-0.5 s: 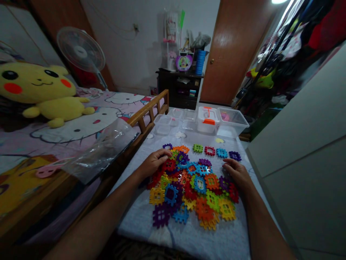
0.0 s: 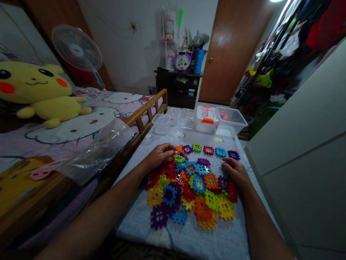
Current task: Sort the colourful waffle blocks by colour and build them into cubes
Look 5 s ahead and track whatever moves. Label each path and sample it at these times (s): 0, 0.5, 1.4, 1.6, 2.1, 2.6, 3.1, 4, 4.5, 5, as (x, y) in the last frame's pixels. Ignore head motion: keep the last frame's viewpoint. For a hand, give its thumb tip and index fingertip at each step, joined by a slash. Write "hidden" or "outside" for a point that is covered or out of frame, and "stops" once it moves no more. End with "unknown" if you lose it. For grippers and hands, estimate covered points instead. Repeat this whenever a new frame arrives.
orange waffle block: (180, 149) hidden hidden hidden hidden hidden hidden hidden (184, 149) (184, 141)
left hand: (174, 152)/(176, 152) (187, 156)/(187, 151) (197, 154)/(200, 152) (195, 152)/(198, 145) (195, 152)/(196, 148) (194, 152)/(196, 148) (195, 151)/(197, 147) (194, 153)/(196, 144) (184, 156)/(182, 149) (182, 139)/(183, 142)

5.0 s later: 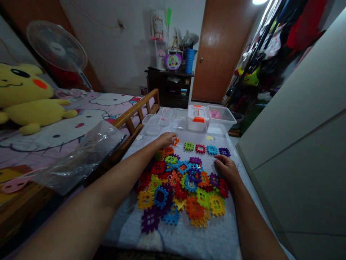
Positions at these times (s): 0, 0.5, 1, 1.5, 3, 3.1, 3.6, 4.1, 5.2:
left hand: (174, 139)/(174, 142) (169, 151)/(169, 145) (167, 149)/(167, 150) unknown

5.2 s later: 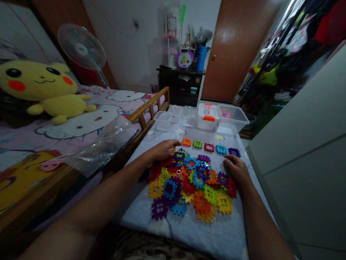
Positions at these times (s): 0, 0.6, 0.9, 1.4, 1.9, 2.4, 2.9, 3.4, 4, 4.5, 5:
purple waffle block: hidden hidden hidden hidden hidden hidden hidden (217, 163) (208, 173) (211, 173) (239, 151)
left hand: (175, 149)/(182, 147) (158, 163)/(163, 150) (159, 160)/(164, 148) (161, 148)/(166, 143) (194, 171)/(205, 170) (166, 157)/(166, 151) (159, 149)/(158, 149) (156, 146)/(156, 145) (156, 149)/(157, 149) stops
right hand: (224, 160)/(223, 158) (224, 161)/(223, 158) (224, 161)/(223, 158) (224, 160)/(223, 158) (224, 160)/(222, 158) (222, 160)/(220, 157) (195, 167)/(194, 158) (215, 169)/(214, 157) (208, 181)/(204, 166) (210, 181)/(208, 170) (239, 157)/(237, 149)

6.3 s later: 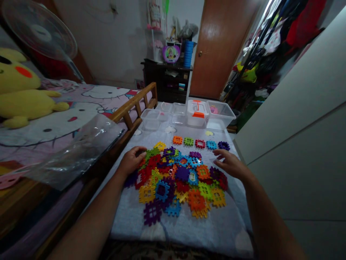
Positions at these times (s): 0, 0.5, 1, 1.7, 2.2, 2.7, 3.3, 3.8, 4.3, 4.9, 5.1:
lime green waffle block: (155, 152) (155, 152) (155, 152) (155, 152) (149, 150) (154, 145) (156, 149) (156, 147) (153, 139) (156, 144) (157, 144)
left hand: (147, 153)/(147, 151) (145, 152)/(147, 149) (149, 155)/(150, 147) (147, 149)/(151, 146) (144, 156)/(150, 145) (156, 150)/(157, 140) (154, 146)/(155, 139) (147, 155)/(152, 149) (148, 141)/(153, 136) (157, 149)/(158, 139) (156, 151)/(159, 139)

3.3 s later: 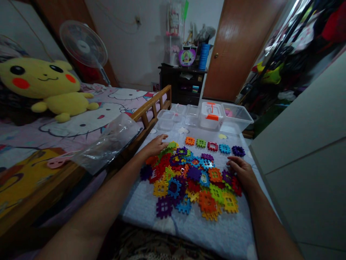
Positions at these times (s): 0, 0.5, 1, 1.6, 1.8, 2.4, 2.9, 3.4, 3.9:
lime green waffle block: (169, 147) (170, 146) (168, 138) (170, 143) (170, 143) (173, 143) (173, 137) (170, 144) (170, 144)
left hand: (168, 144)/(168, 138) (161, 153)/(166, 148) (163, 139)/(168, 135) (170, 147)/(171, 139) (169, 149)/(172, 138) (172, 147)/(173, 139) (169, 142)/(175, 132) (163, 148)/(175, 140) (163, 148)/(173, 142)

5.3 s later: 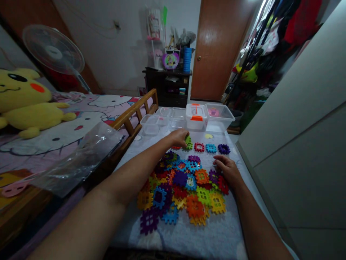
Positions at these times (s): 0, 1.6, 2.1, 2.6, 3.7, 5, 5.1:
yellow waffle block: (159, 152) (159, 152) (159, 152) (159, 152) (153, 142) (156, 154) (156, 154)
left hand: (184, 147)/(186, 141) (191, 146)/(191, 142) (178, 148)/(182, 137) (154, 155)/(155, 152) (152, 147)/(153, 145) (155, 160)/(162, 159) (155, 160)/(163, 157)

